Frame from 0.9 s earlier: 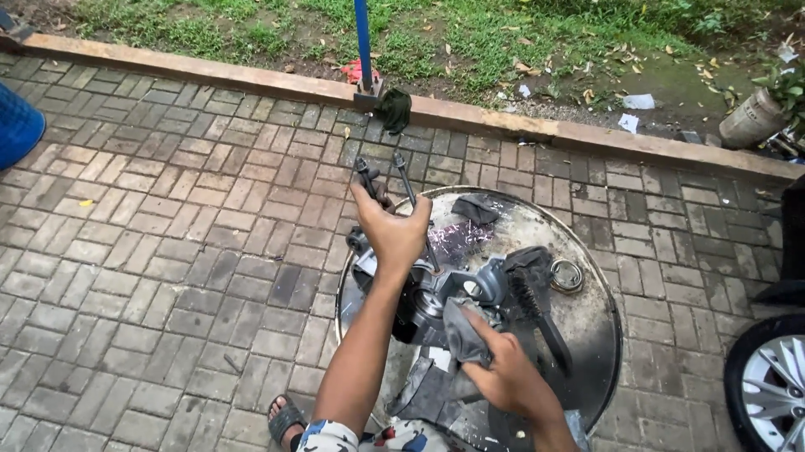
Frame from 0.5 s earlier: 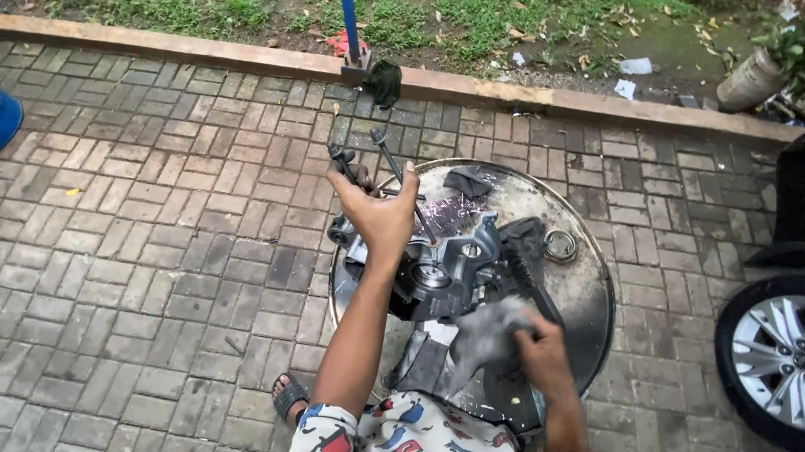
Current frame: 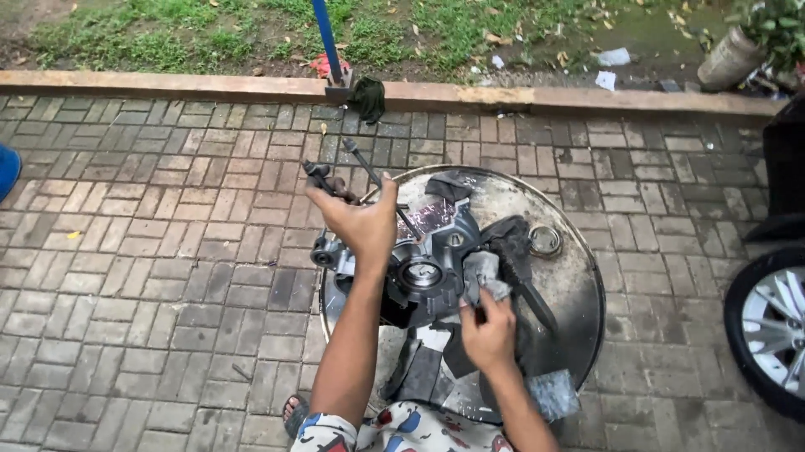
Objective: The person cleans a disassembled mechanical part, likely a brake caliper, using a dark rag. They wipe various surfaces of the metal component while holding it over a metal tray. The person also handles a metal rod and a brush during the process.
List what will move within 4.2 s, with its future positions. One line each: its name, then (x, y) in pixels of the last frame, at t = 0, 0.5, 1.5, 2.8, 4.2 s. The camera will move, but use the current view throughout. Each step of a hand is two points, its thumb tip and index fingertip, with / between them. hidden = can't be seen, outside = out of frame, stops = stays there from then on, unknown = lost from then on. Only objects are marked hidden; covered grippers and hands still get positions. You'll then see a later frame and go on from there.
metal engine crankcase with long studs: (420, 269) (410, 273) (407, 266) (436, 292) (435, 291)
grey cleaning rag: (483, 276) (479, 274) (493, 270) (523, 287) (523, 287)
small bluish plastic packet: (552, 394) (552, 394) hidden (545, 382) (546, 346)
left hand: (388, 175)/(303, 191) (366, 175)/(303, 169) (353, 173)/(279, 165) (536, 235)/(519, 168) (336, 304)/(328, 301)
right hand: (463, 301)/(468, 290) (458, 286)/(458, 276) (494, 279)/(501, 251) (530, 391)/(557, 367) (539, 362)/(557, 332)

